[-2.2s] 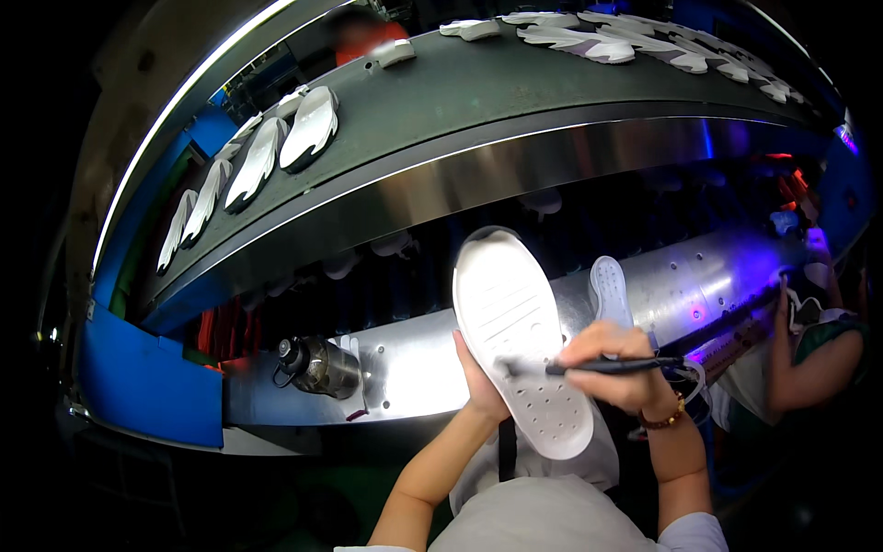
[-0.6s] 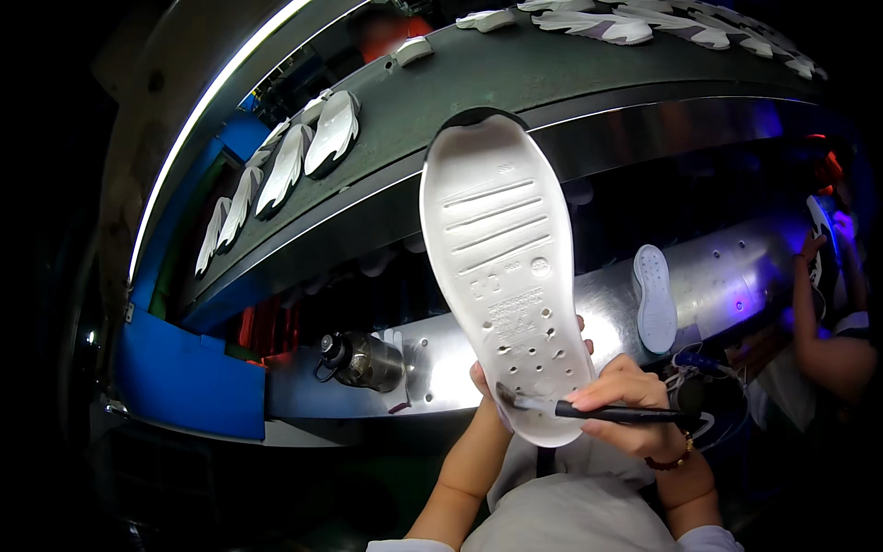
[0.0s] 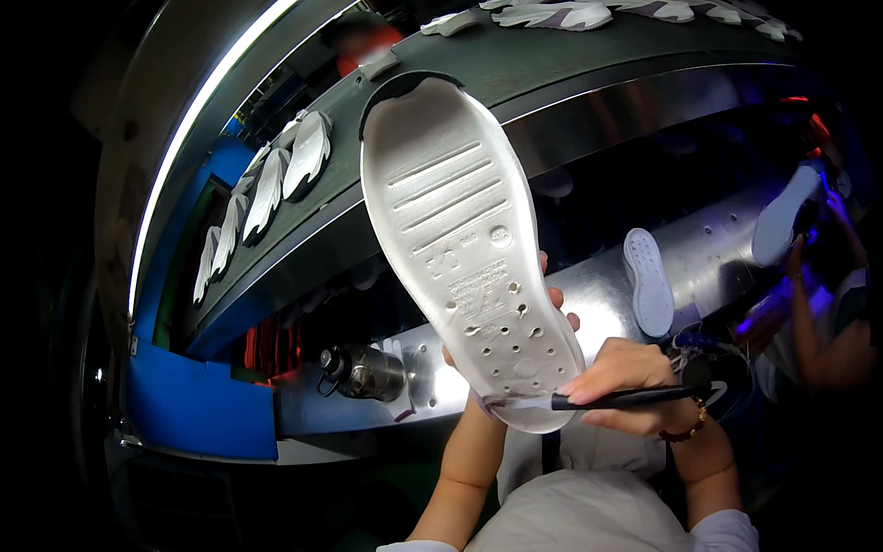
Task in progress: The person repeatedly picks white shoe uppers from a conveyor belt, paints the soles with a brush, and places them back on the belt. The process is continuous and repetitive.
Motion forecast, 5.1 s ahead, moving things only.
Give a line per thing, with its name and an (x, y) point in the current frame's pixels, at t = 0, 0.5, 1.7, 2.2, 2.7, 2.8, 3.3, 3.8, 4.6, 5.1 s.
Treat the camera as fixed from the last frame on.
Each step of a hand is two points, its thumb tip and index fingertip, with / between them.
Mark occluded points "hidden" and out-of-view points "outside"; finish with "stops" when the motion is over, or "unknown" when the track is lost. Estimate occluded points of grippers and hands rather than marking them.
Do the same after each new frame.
white shoe sole with black toe: (469, 262) (532, 260) (584, 356) (565, 340) (545, 328) (550, 322) (539, 318) (519, 299) (494, 257) (495, 241)
black-handled brush: (596, 400) (634, 395) (667, 392) (668, 347) (627, 344) (624, 328) (644, 373) (625, 391) (635, 339) (615, 401)
left hand: (428, 349)/(528, 257) (475, 349)/(534, 287) (551, 349)/(575, 344) (523, 321)/(555, 329) (492, 305)/(551, 274) (493, 297)/(555, 267) (468, 299)/(537, 259) (441, 299)/(526, 248) (408, 271)/(486, 207) (476, 337)/(522, 285)
right hand: (586, 422)/(577, 403) (609, 427)/(595, 418) (660, 405)/(642, 405) (660, 373)/(652, 361) (614, 356)/(609, 338) (608, 340)/(602, 324) (614, 379)/(609, 368) (603, 402)/(594, 390) (639, 356)/(630, 336) (605, 408)/(601, 386)

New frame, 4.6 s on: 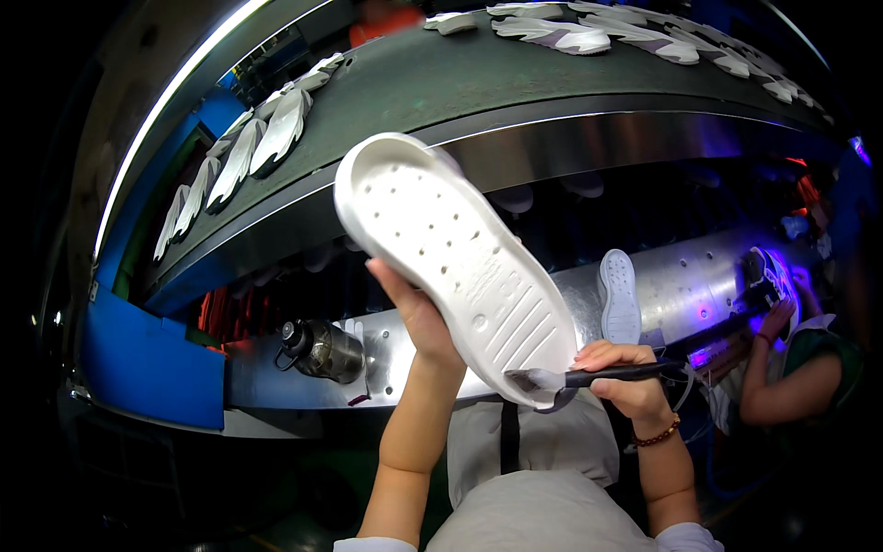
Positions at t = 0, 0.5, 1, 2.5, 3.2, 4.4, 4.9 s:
white shoe sole with black toe: (458, 269) (464, 251) (487, 226) (582, 332) (573, 323) (453, 40) (453, 40)
black-handled brush: (590, 375) (560, 436) (570, 392) (647, 362) (624, 324) (638, 337) (635, 332)
left hand: (367, 271)/(458, 216) (428, 347)/(484, 299) (436, 337)/(489, 287) (530, 349)/(536, 358) (536, 334)/(558, 340) (558, 113)/(549, 76) (560, 115)/(549, 105)
right hand: (592, 392)/(586, 371) (548, 440)/(548, 418) (562, 412)/(557, 392) (632, 374)/(619, 367) (602, 310)/(606, 298) (634, 349)/(630, 345) (628, 349)/(625, 346)

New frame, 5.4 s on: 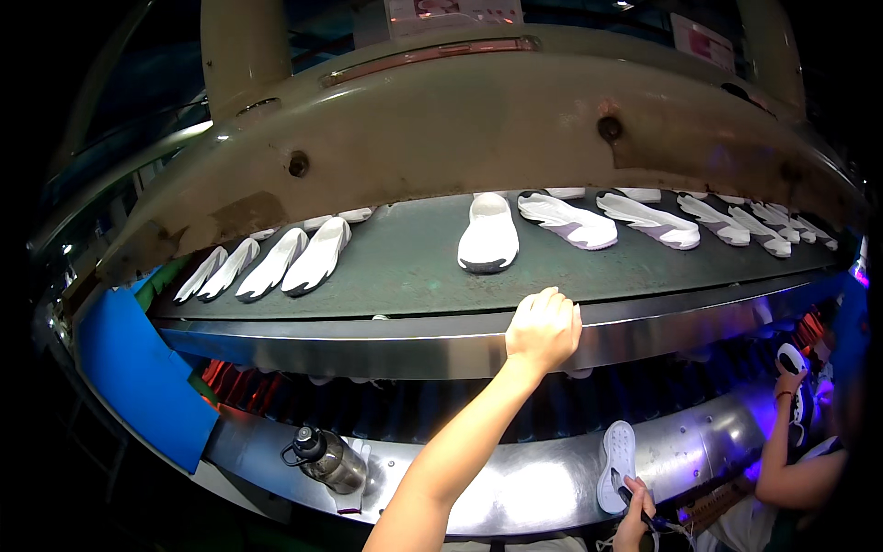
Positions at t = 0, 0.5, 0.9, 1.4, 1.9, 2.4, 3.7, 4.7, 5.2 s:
black-handled brush: (635, 504) (623, 512) (609, 511) (608, 513) (608, 513) (609, 512) (620, 511) stops
right hand: (635, 492)/(630, 486) (620, 500)/(628, 483) (604, 512)/(624, 486) (601, 514)/(640, 475) unknown

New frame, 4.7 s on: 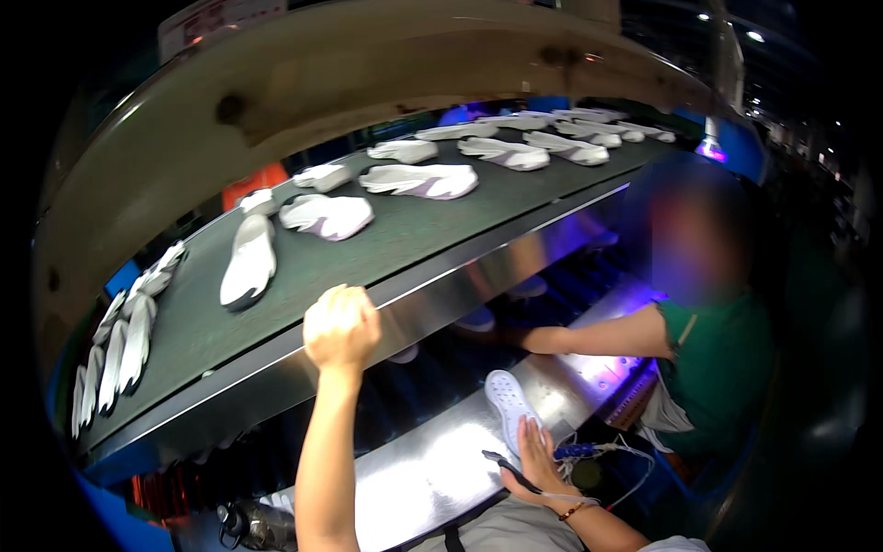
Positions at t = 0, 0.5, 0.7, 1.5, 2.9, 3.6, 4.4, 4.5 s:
black-handled brush: (512, 472) (517, 472) (521, 471) (533, 466) (562, 454) (582, 450) hidden hidden
right hand: (505, 472)/(523, 423) (511, 471)/(528, 423) (513, 469)/(530, 421) (523, 467)/(537, 417) (547, 456)/(557, 404) (568, 450)/(575, 402) unknown

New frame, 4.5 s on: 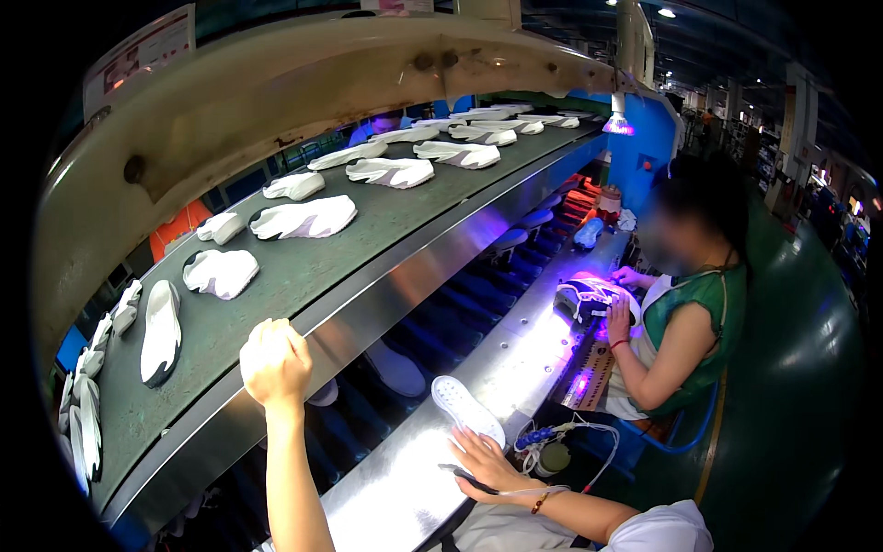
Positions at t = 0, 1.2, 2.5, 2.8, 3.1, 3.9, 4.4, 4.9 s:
black-handled brush: hidden (505, 466) (498, 467) (496, 459) (491, 450) (508, 443) (499, 403) (466, 436)
white shoe sole with black toe: (219, 272) (219, 272) (219, 272) (219, 272) (219, 272) (284, 267) (308, 350) (411, 473)
left hand: (287, 327)/(283, 326) (333, 316)/(299, 309) (337, 325)/(315, 314) (330, 327)/(318, 318) (264, 275)/(223, 248) (303, 302)/(274, 284) (345, 480)/(322, 422) (364, 489)/(407, 453)

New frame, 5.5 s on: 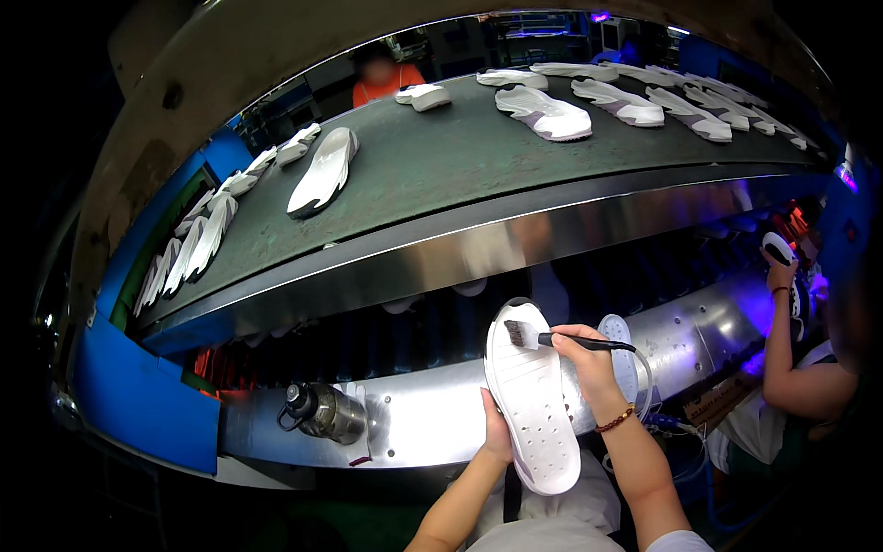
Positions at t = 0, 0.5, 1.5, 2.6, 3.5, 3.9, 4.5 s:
black-handled brush: (568, 339) (551, 440) (590, 376) (596, 412) (601, 430) (593, 437) (605, 435)
white shoe sole with black toe: (531, 396) (501, 383) (541, 396) (553, 385) (543, 374) (544, 375) (556, 375)
left hand: (479, 387)/(542, 376) (463, 376)/(503, 359) (484, 383)/(548, 374) (494, 372)/(547, 356) (478, 366)/(552, 346) (491, 364)/(550, 339) (498, 366)/(570, 353)
right hand: (555, 338)/(552, 331) (532, 439)/(531, 428) (575, 382)/(570, 363) (574, 421)/(566, 404) (582, 432)/(586, 416) (578, 438)/(583, 420) (585, 445)/(581, 435)

